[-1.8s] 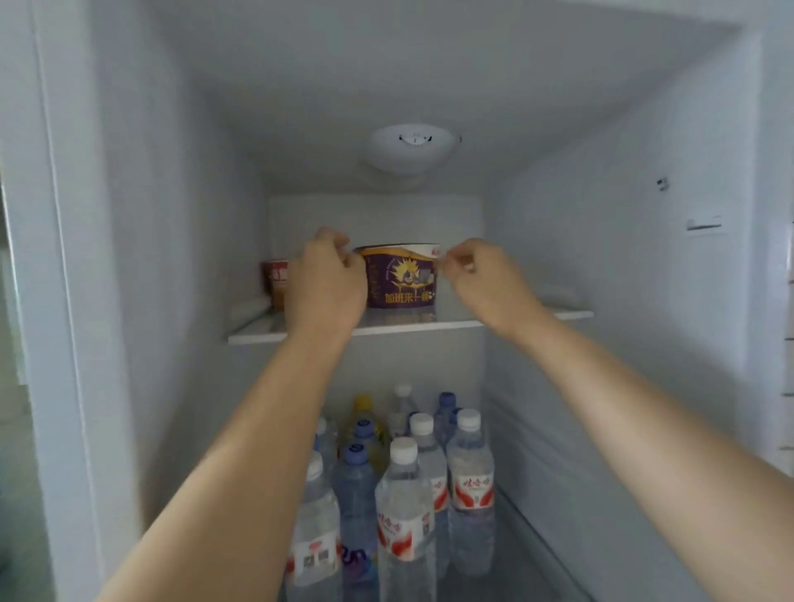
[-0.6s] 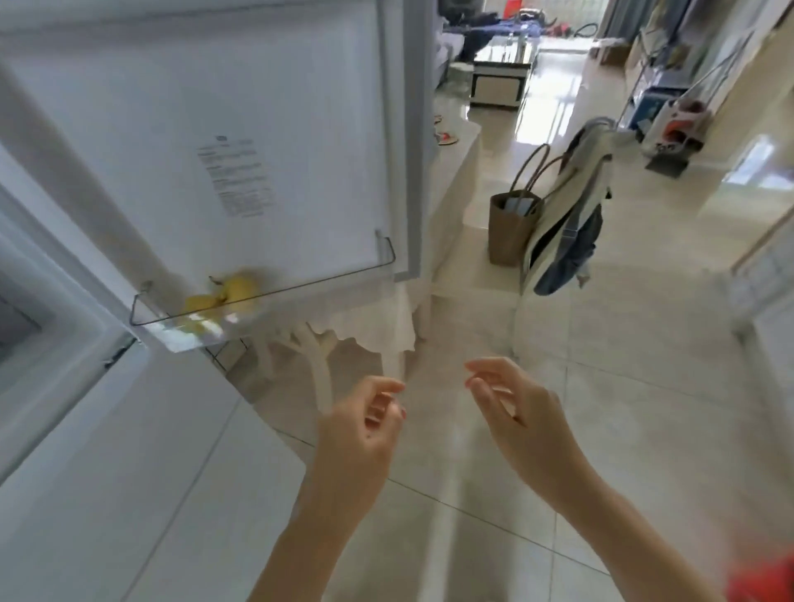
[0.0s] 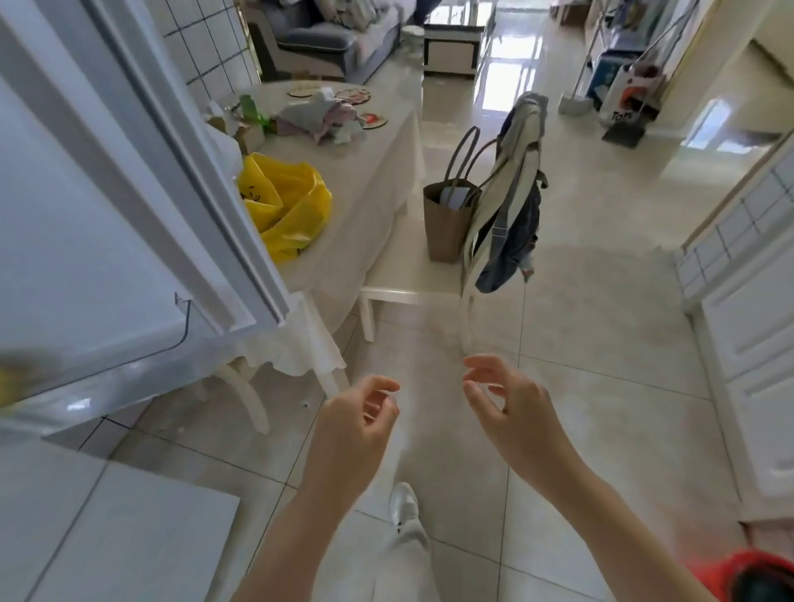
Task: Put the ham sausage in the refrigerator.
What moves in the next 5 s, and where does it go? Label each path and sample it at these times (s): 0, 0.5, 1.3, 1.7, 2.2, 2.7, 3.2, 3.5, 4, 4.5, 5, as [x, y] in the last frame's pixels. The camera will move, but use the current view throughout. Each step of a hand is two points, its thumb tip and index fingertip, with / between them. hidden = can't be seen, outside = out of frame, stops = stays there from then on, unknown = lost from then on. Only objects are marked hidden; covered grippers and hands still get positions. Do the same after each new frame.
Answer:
white plastic bag with blue handles: [223, 151] [223, 151] [223, 151] [223, 151] [200, 171] [194, 159] [197, 162] [192, 155] [189, 156] stops
yellow-orange sausage packet: hidden [187, 212] [187, 212] [187, 212] [187, 212] [187, 212] [187, 212] [175, 215] [172, 208] [172, 220] [176, 221]
left hand: [391, 399]/[403, 392] [364, 215]/[371, 213] [303, 169]/[305, 169] [216, 151]/[208, 142] [173, 150]/[180, 121] [121, 125]/[128, 125] [115, 126]/[124, 125] [109, 120]/[119, 117] [115, 126]/[124, 120] [108, 124]/[114, 115] [101, 112]/[111, 113]
right hand: [465, 386]/[461, 363] [425, 202]/[419, 197] [342, 149]/[335, 150] [268, 138]/[260, 140] [223, 135]/[212, 135] [201, 168]/[194, 174] [210, 219]/[181, 219] [192, 216]/[173, 219] [197, 228]/[183, 234] [195, 231]/[169, 234] [197, 238]/[165, 237]

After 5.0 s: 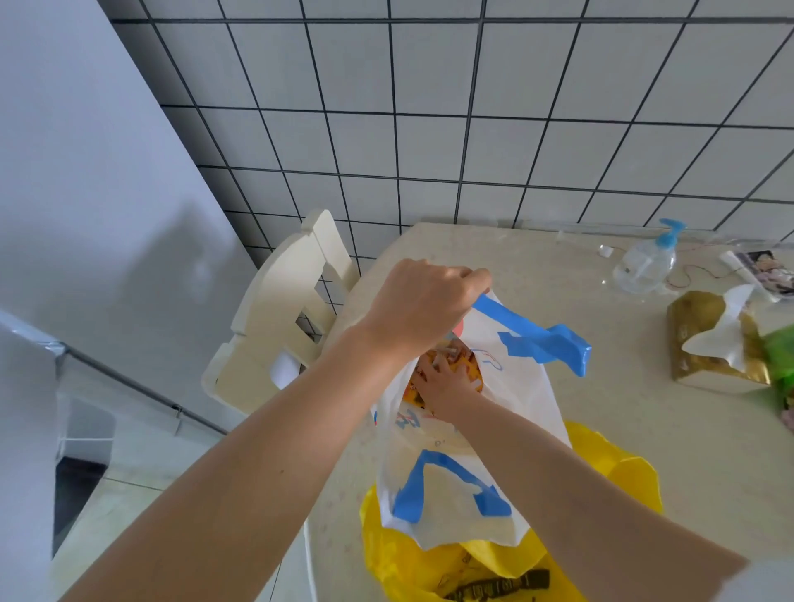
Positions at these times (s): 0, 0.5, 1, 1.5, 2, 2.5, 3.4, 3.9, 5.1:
white plastic bag with blue handles: [465, 428] [461, 424] [459, 417] [461, 414] [454, 407] [452, 417] [431, 410] [441, 393] [439, 392]
yellow-orange sausage packet: [437, 375] [425, 392] [417, 399] [415, 423] [524, 426] [539, 373] [555, 363] [565, 337] [558, 326]
left hand: [454, 279]/[472, 282] [443, 272]/[460, 280] [431, 277]/[450, 281] [434, 284]/[455, 288] [456, 284]/[474, 280] [489, 337]/[479, 307] [484, 391]/[465, 364] [475, 396]/[445, 359] [474, 413]/[444, 378]
right hand: [428, 407]/[417, 364] [436, 401]/[420, 370] [431, 404]/[409, 386] [420, 419]/[419, 412] [502, 443]/[524, 399] [531, 389]/[533, 351] [548, 377]/[547, 348] [551, 355]/[554, 306] [552, 344]/[556, 298]

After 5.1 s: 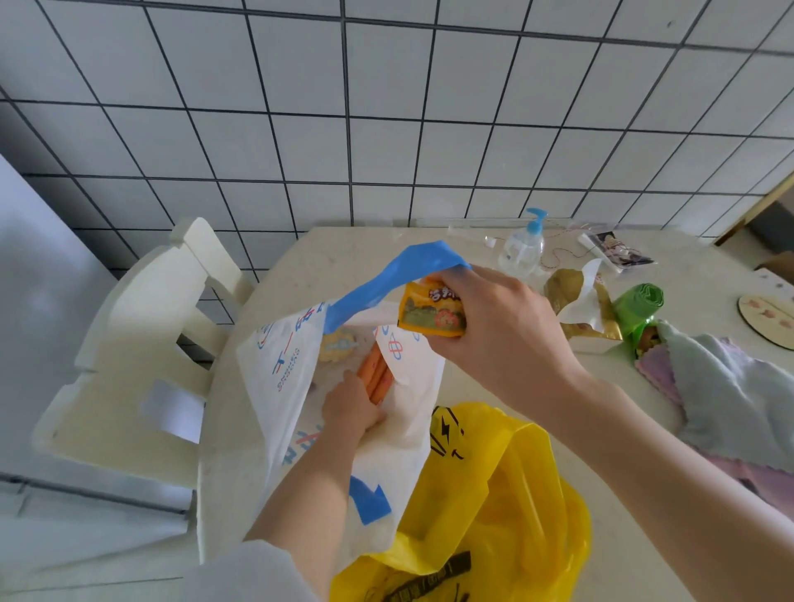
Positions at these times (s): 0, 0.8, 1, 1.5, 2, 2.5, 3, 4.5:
white plastic bag with blue handles: [341, 397] [337, 411] [342, 419] [342, 419] [342, 419] [342, 419] hidden hidden
bunch of orange ham sausages: [373, 376] [342, 464] [323, 556] outside outside hidden hidden hidden
yellow-orange sausage packet: [432, 308] [448, 385] [477, 509] outside outside hidden hidden hidden
left hand: [385, 412]/[352, 383] [372, 528]/[356, 506] outside/[348, 599] outside outside unknown
right hand: [430, 327]/[428, 281] [423, 407]/[434, 353] [418, 498]/[450, 457] outside outside unknown

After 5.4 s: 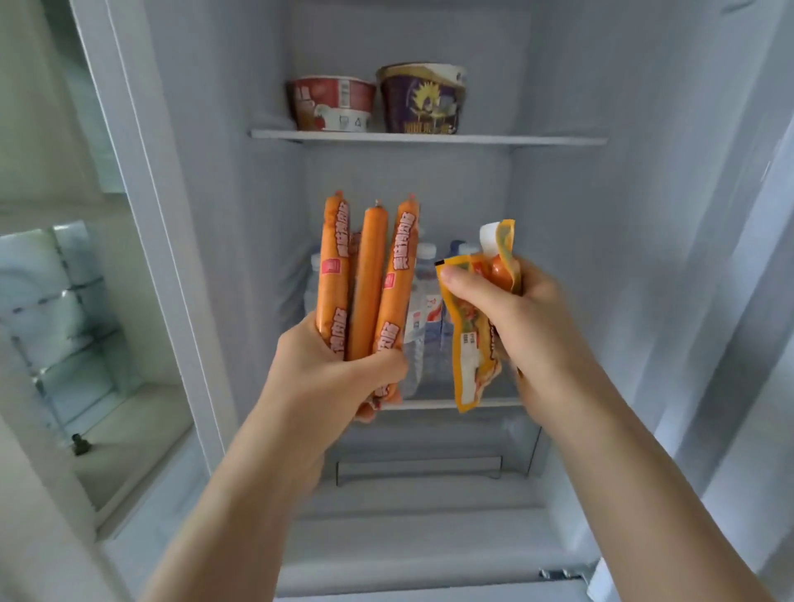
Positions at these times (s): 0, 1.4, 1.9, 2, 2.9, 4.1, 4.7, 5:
bunch of orange ham sausages: [366, 292] [344, 114] [373, 120] [369, 122] hidden hidden [334, 120] [335, 119]
yellow-orange sausage packet: [478, 313] [435, 126] [435, 128] [435, 128] [374, 125] [365, 129] [370, 126] [370, 117]
left hand: [409, 365]/[387, 331] [331, 124]/[331, 122] [377, 114]/[360, 127] [372, 116]/[349, 111] [341, 113]/[337, 93] [320, 100]/[328, 96] [324, 94]/[317, 127] [348, 109]/[348, 109]
right hand: [442, 269]/[454, 278] [384, 97]/[406, 100] [399, 121]/[411, 110] [406, 119]/[415, 110] [358, 96]/[379, 129] [375, 115]/[358, 120] [388, 117]/[375, 110] [379, 114]/[362, 113]

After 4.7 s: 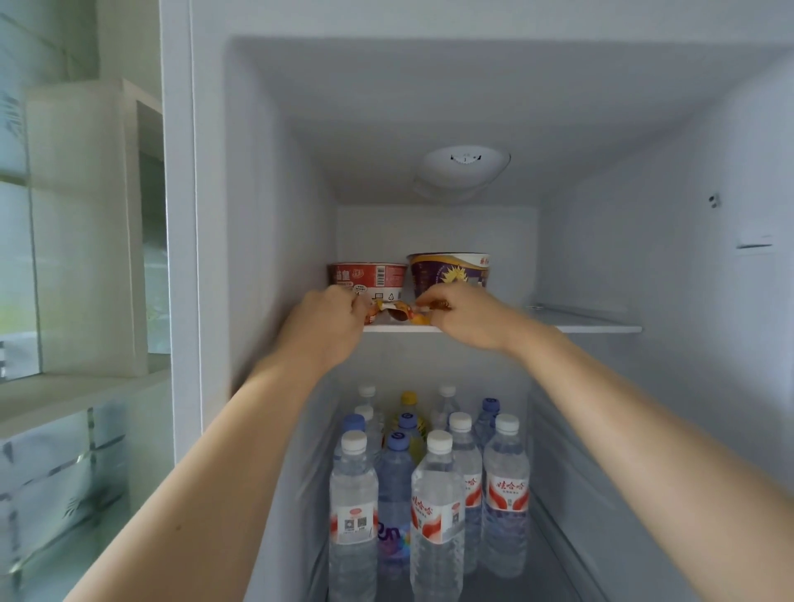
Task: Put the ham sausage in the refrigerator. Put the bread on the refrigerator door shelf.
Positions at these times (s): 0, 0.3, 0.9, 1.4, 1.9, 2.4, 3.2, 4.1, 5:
bunch of orange ham sausages: [372, 310] [373, 311] [376, 314] [359, 327] [359, 327] hidden hidden hidden hidden
yellow-orange sausage packet: [404, 313] [406, 308] [434, 315] [434, 321] [434, 321] hidden hidden hidden hidden
left hand: [365, 292]/[356, 315] [386, 303]/[384, 298] [374, 308]/[366, 285] [394, 439]/[401, 419] unknown
right hand: [423, 309]/[410, 299] [415, 310]/[399, 304] [451, 310]/[448, 281] [509, 455]/[511, 409] unknown

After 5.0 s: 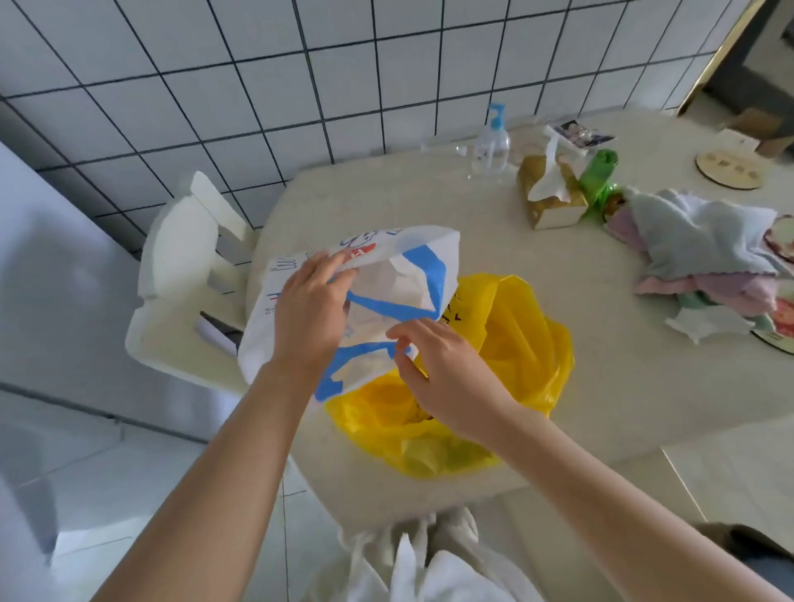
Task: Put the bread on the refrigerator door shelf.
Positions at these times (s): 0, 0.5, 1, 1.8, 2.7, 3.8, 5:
white plastic bag with blue handles: [360, 304] [356, 283] [350, 261] [325, 231] [331, 231] [329, 250] [341, 231]
pale bread in clear wrapping: [311, 291] [311, 291] hidden hidden [340, 302] [387, 263] [330, 136]
left hand: [334, 300]/[348, 272] [292, 191]/[320, 169] [319, 162]/[331, 134] [271, 142]/[303, 121] [263, 148]/[294, 128] [291, 168]/[298, 159] [271, 176]/[286, 190]
right hand: [392, 347]/[383, 329] [369, 307]/[362, 294] [339, 300]/[332, 278] [302, 301]/[315, 257] [344, 317]/[333, 287] [406, 277]/[380, 234] [353, 172]/[349, 125]

